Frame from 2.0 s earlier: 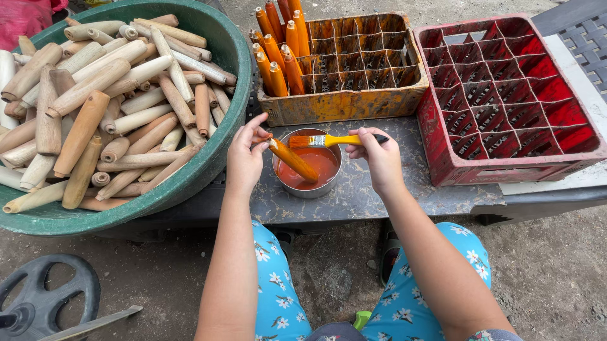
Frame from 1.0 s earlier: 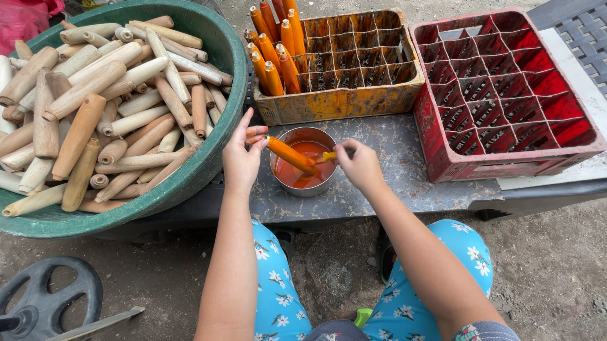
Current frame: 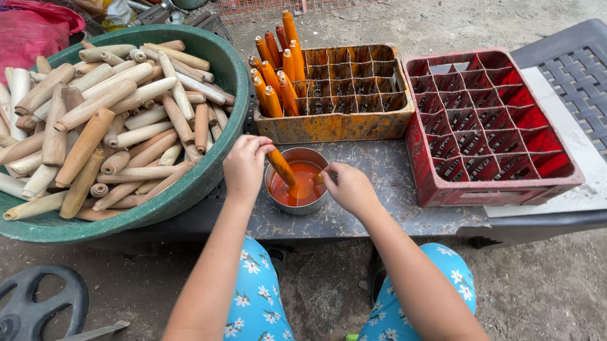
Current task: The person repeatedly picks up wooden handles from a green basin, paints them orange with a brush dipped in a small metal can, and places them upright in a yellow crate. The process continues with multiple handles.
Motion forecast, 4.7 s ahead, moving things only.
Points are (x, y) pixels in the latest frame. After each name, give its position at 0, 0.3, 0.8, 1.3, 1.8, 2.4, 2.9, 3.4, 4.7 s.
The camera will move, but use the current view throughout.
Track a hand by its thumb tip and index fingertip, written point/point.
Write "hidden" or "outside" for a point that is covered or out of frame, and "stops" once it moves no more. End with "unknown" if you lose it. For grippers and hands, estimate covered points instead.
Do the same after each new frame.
yellow paintbrush: (321, 178) (319, 175) (323, 175) (322, 172) (322, 171) (314, 176) (312, 175) (316, 175) (327, 161)
orange wooden handle: (282, 168) (291, 145) (310, 46) (300, 64) (296, 74) stops
reddish-brown wooden handle: (201, 128) (201, 128) (201, 128) (201, 128) (201, 128) (201, 128) (202, 125) (155, 115) (275, 170)
left hand: (271, 145)/(268, 143) (285, 125)/(284, 123) (297, 10)/(296, 9) (287, 36)/(287, 34) (270, 35)/(275, 24) (175, 122)/(172, 118) (210, 148)/(194, 146) (135, 76)/(119, 78) (261, 147)/(259, 149)
right hand: (324, 175)/(327, 174) (321, 173)/(325, 172) (321, 175)/(325, 173) (321, 173)/(326, 173) (320, 172)/(325, 172) (315, 178)/(317, 174) (314, 178)/(317, 173) (318, 174)/(320, 171) (345, 149)/(340, 153)

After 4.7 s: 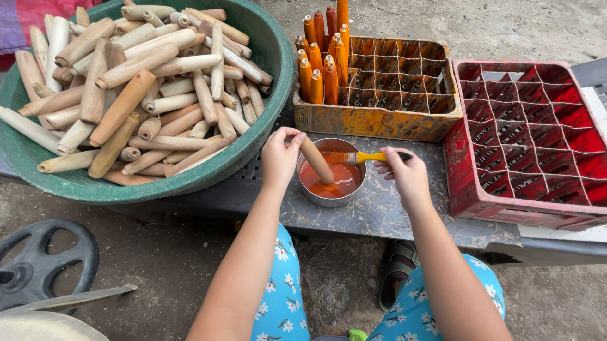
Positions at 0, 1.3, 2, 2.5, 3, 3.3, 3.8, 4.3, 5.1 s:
yellow paintbrush: (366, 157) (362, 155) (359, 160) (361, 170) (359, 160) (362, 154) (372, 151) (366, 160) (384, 145)
reddish-brown wooden handle: (316, 159) (320, 160) (319, 159) (319, 158) (321, 160) (322, 159) (325, 161) stops
left hand: (303, 133)/(299, 134) (306, 138)/(307, 136) (302, 136)/(301, 133) (299, 137)/(298, 134) (307, 138)/(306, 131) (310, 139)/(309, 134) (319, 138)/(318, 133) (319, 139)/(315, 135) (318, 139)/(320, 135)
right hand: (389, 148)/(381, 151) (372, 150)/(368, 150) (377, 154)/(371, 155) (374, 159)/(371, 164) (362, 153)/(366, 155) (377, 148)/(372, 151) (401, 144)/(390, 148) (381, 150)/(376, 154) (418, 142)/(405, 144)

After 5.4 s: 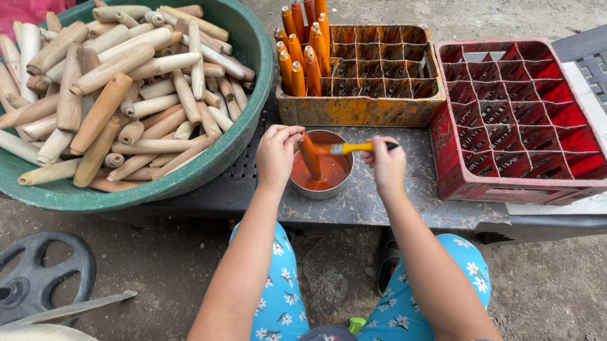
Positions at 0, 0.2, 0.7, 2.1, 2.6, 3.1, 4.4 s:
yellow paintbrush: (355, 148) (355, 145) (348, 166) (344, 152) (350, 146) (362, 138) (343, 162)
right hand: (377, 136)/(368, 141) (375, 136)/(368, 139) (356, 155)/(359, 158) (352, 150)/(353, 150) (381, 139)/(370, 142) (394, 132)/(383, 135) (352, 155)/(355, 156)

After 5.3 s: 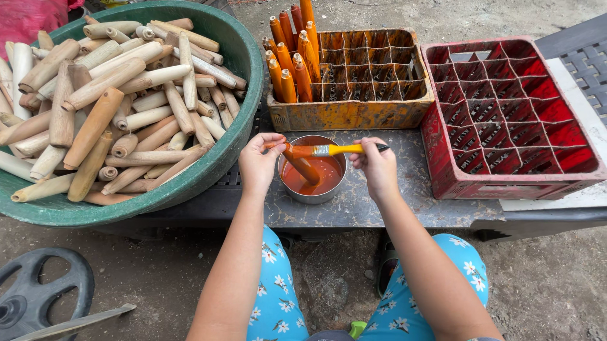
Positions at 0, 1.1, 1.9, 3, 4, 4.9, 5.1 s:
yellow paintbrush: (338, 150) (347, 143) (345, 149) (330, 161) (344, 161) (344, 158) (342, 163)
right hand: (367, 140)/(357, 143) (380, 137)/(366, 141) (376, 139)/(366, 144) (331, 158)/(335, 157) (355, 150)/(351, 154) (361, 145)/(356, 150) (351, 154)/(351, 159)

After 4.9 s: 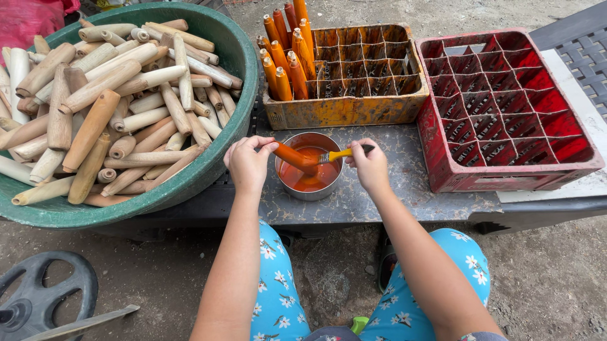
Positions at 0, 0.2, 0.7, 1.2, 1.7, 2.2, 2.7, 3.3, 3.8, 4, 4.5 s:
yellow paintbrush: (338, 154) (335, 159) (335, 163) (335, 161) (326, 146) (322, 152) (324, 141) (319, 147) (320, 152) stops
reddish-brown wooden handle: (296, 158) (295, 158) (298, 132) (312, 105) (303, 111) outside (322, 32) (311, 27) stops
pale wooden handle: (152, 79) (152, 79) (152, 79) (152, 79) (152, 79) (152, 79) (152, 79) (158, 80) (163, 80) (162, 67) (162, 72)
left hand: (276, 144)/(271, 143) (275, 142)/(272, 140) (290, 102)/(286, 102) (290, 67)/(287, 65) (293, 81)/(292, 79) outside (312, 18)/(316, 23) (185, 68)/(185, 56) (172, 88)/(174, 87) (184, 79)/(183, 75) (149, 55)/(146, 39)
right hand: (354, 141)/(349, 146) (344, 150)/(344, 155) (336, 156)/(340, 158) (335, 155)/(338, 158) (337, 148)/(333, 143) (327, 159)/(325, 152) (328, 150)/(327, 145) (327, 141)/(328, 139) stops

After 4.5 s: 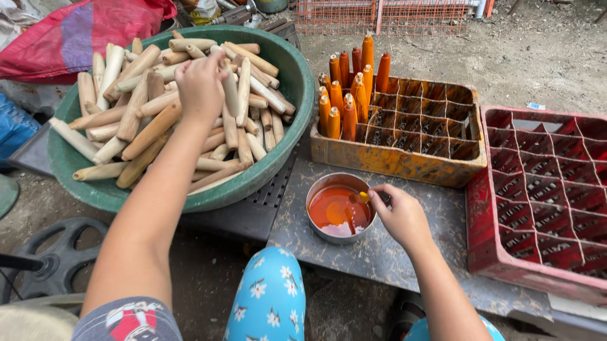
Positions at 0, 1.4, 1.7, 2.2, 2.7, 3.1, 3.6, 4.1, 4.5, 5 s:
yellow paintbrush: (365, 197) (380, 187) (372, 200) (365, 201) (360, 202) (376, 190) (379, 190) (365, 211) (364, 204) (372, 197)
pale wooden handle: (230, 91) (320, 197) (325, 194) stops
left hand: (222, 73)/(224, 58) (313, 183)/(314, 169) (311, 181)/(313, 167) (316, 180)/(317, 173) (310, 178)/(310, 172) (314, 177)/(312, 172) (315, 180)/(315, 174) (317, 182)/(312, 176) stops
right hand: (370, 195)/(373, 191) (415, 188)/(401, 187) (396, 194)/(387, 194) (379, 197)/(375, 196) (365, 203)/(368, 199) (407, 192)/(395, 190) (411, 193)/(401, 191) (371, 207)/(374, 207) (377, 200)/(376, 200) (392, 191)/(387, 192)

